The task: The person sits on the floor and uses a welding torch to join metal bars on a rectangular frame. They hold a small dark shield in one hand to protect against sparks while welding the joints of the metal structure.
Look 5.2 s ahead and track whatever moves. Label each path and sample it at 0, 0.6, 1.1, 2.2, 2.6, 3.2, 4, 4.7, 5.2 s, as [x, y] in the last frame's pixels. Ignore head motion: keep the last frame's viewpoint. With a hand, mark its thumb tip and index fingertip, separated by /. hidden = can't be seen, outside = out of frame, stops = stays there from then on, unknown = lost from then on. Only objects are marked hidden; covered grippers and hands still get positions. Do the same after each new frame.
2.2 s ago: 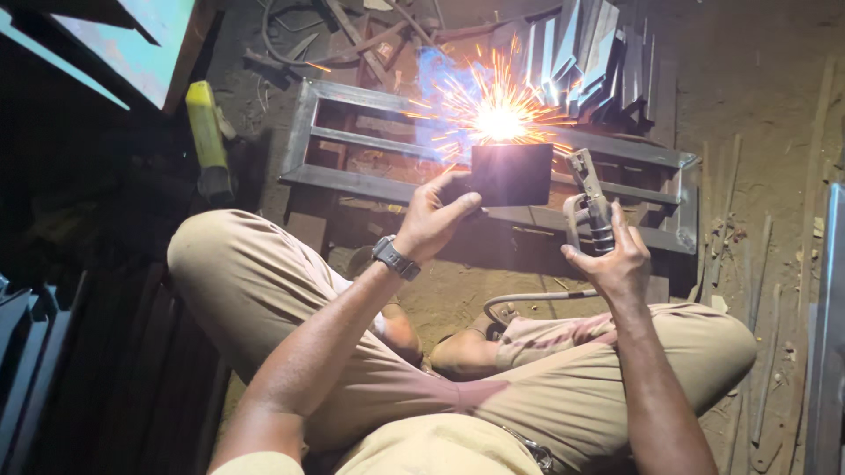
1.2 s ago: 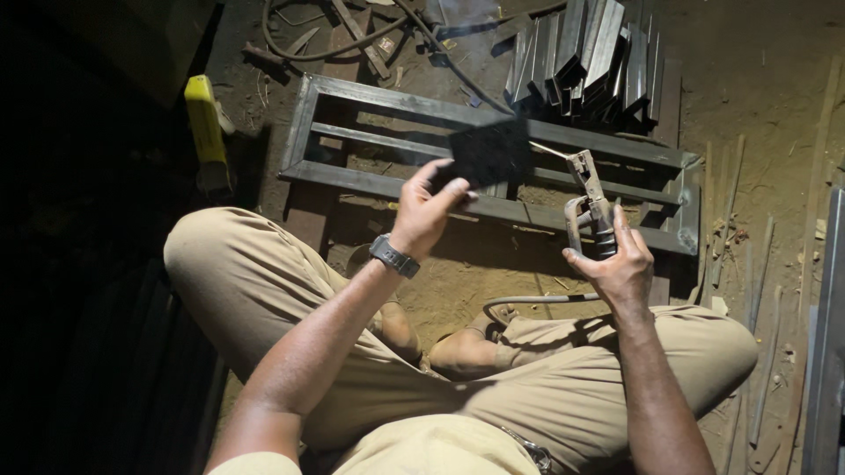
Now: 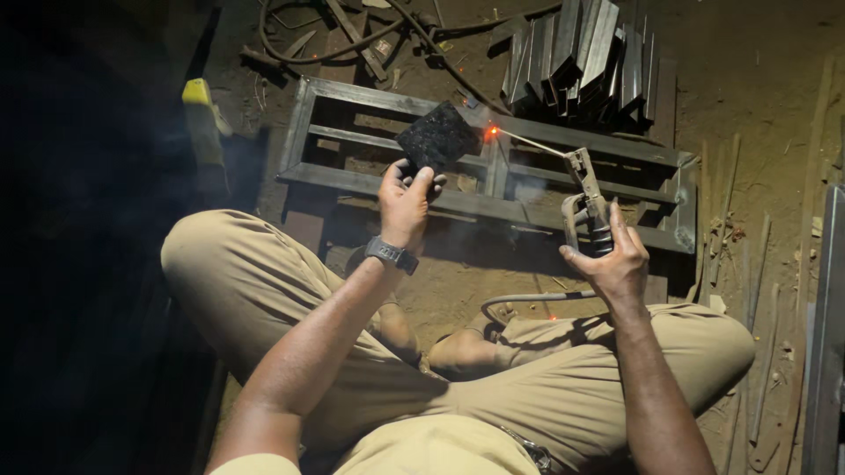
dark rectangular welding shield glass: [437, 139] [506, 174] [444, 141] [463, 147] [466, 147] [457, 146] [447, 144] [520, 183] [452, 146]
welding electrode holder with rod: [589, 203] [587, 207] [594, 203] [601, 203] [602, 206] [601, 219] [599, 205] stops
left hand: [428, 169]/[423, 159] [471, 196]/[472, 176] [435, 172]/[426, 161] [445, 176]/[440, 164] [448, 177]/[443, 164] [481, 203]/[484, 183] [437, 174]/[430, 165] [480, 203]/[485, 189] [440, 176]/[433, 166]

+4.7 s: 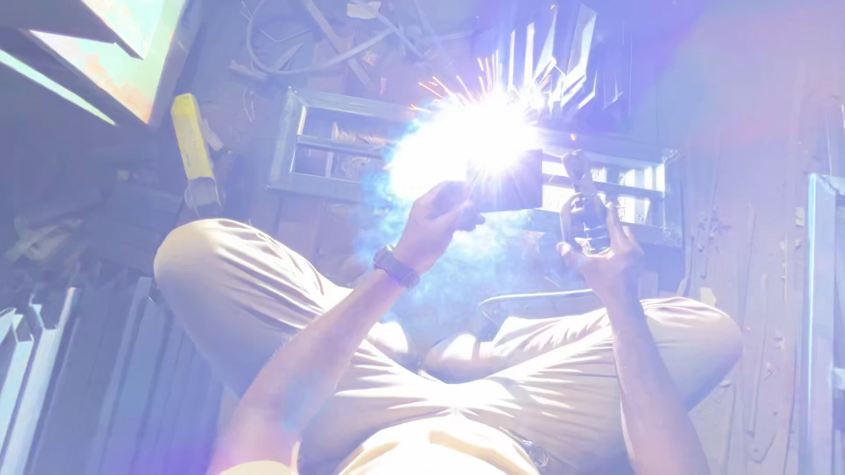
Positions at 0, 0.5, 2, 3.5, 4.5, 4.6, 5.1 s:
dark rectangular welding shield glass: [506, 182] [437, 148] [454, 153] [482, 156] [494, 176] [495, 179] [406, 138]
welding electrode holder with rod: [585, 206] [587, 202] [587, 202] [578, 199] [601, 221] [597, 223] [574, 197]
left hand: [467, 204]/[471, 189] [426, 178]/[419, 169] [440, 182]/[434, 170] [453, 186]/[452, 171] [460, 201]/[461, 185] [460, 199]/[462, 187] [403, 170]/[397, 163]
right hand: [563, 248]/[611, 203] [560, 249]/[616, 205] [562, 247]/[616, 204] [554, 246]/[606, 198] [598, 221]/[593, 221] [598, 222]/[592, 226] [551, 244]/[603, 199]

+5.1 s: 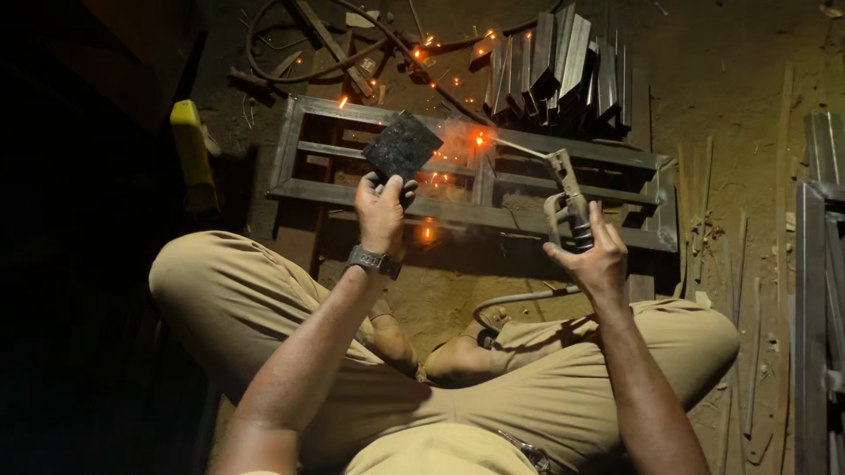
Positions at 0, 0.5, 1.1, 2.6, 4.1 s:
dark rectangular welding shield glass: [401, 146] [419, 152] [489, 184] stops
left hand: [399, 177]/[393, 170] [412, 181]/[407, 174] [456, 210]/[457, 192] [458, 205]/[460, 189] [462, 203]/[464, 188]

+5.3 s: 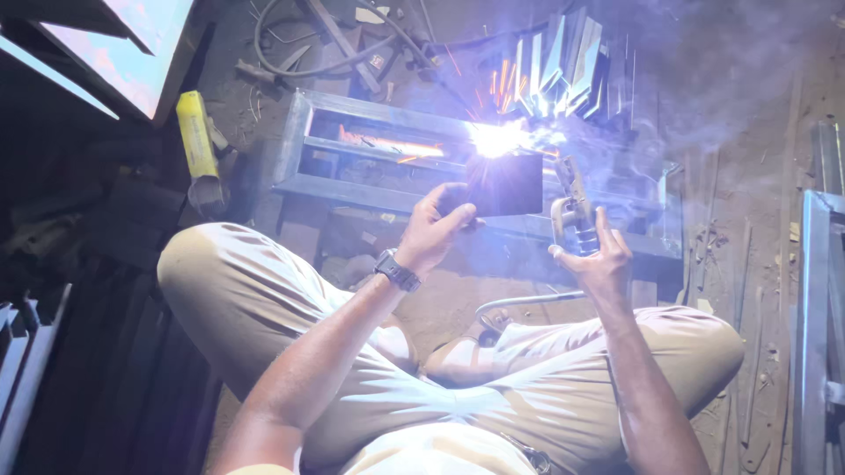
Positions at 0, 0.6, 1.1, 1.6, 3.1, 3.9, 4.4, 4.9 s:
dark rectangular welding shield glass: [506, 185] [441, 151] [436, 150] [472, 157] [488, 166] [462, 157] [471, 160] [507, 192]
left hand: [471, 208]/[473, 191] [430, 183]/[422, 169] [423, 179]/[418, 170] [448, 188]/[445, 172] [458, 195]/[458, 178] [439, 188]/[435, 174] [446, 190]/[443, 176] [474, 213]/[475, 195]

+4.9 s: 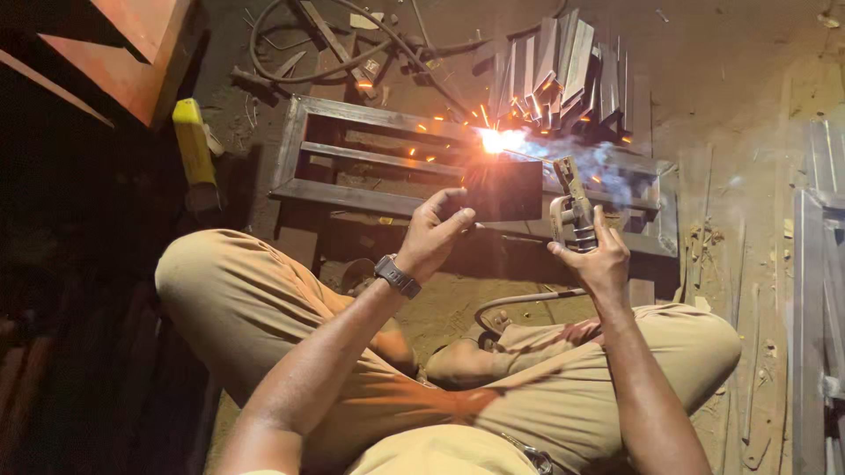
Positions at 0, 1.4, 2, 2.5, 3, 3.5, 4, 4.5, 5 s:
dark rectangular welding shield glass: [503, 191] [505, 192] [434, 158] [502, 191] [440, 161] [424, 154] [429, 155] [500, 188] [497, 189]
welding electrode holder with rod: [573, 207] [572, 206] [576, 207] [572, 208] [589, 190] [580, 198] [571, 197] [567, 199] [563, 201]
left hand: [471, 213]/[471, 195] [470, 214]/[469, 194] [421, 187]/[414, 177] [466, 213]/[466, 193] [426, 190]/[419, 178] [414, 183]/[410, 176] [419, 187]/[413, 176] [464, 214]/[465, 195] [463, 214]/[465, 198]
right hand: [551, 250]/[602, 207] [550, 249]/[602, 208] [552, 249]/[605, 209] [550, 249]/[601, 208] [562, 235]/[616, 197] [552, 241]/[604, 204] [546, 244]/[596, 204] [545, 245]/[593, 206] [543, 244]/[589, 206]

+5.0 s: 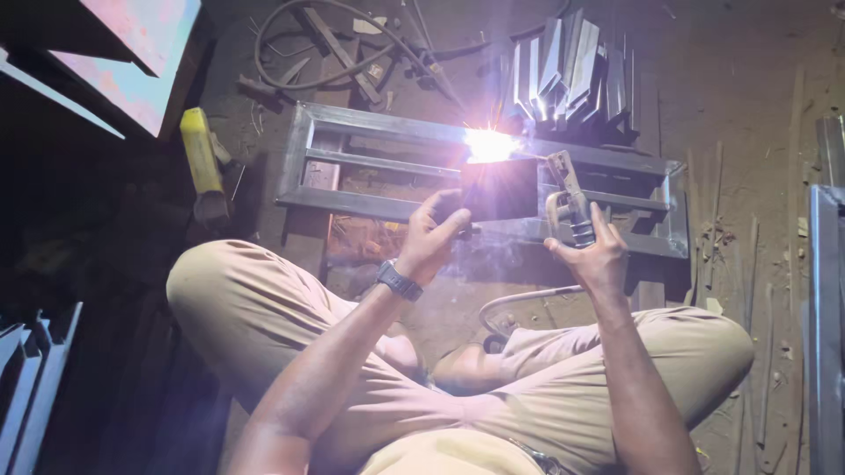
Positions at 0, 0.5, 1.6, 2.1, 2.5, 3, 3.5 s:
dark rectangular welding shield glass: [500, 190] [496, 190] [470, 170] [502, 193] [421, 167] [466, 173] [450, 173]
left hand: [466, 216]/[468, 200] [462, 214]/[462, 196] [446, 203]/[441, 186] [465, 216]/[466, 197] [415, 193]/[408, 185] [443, 202]/[438, 185] [432, 200]/[427, 189]

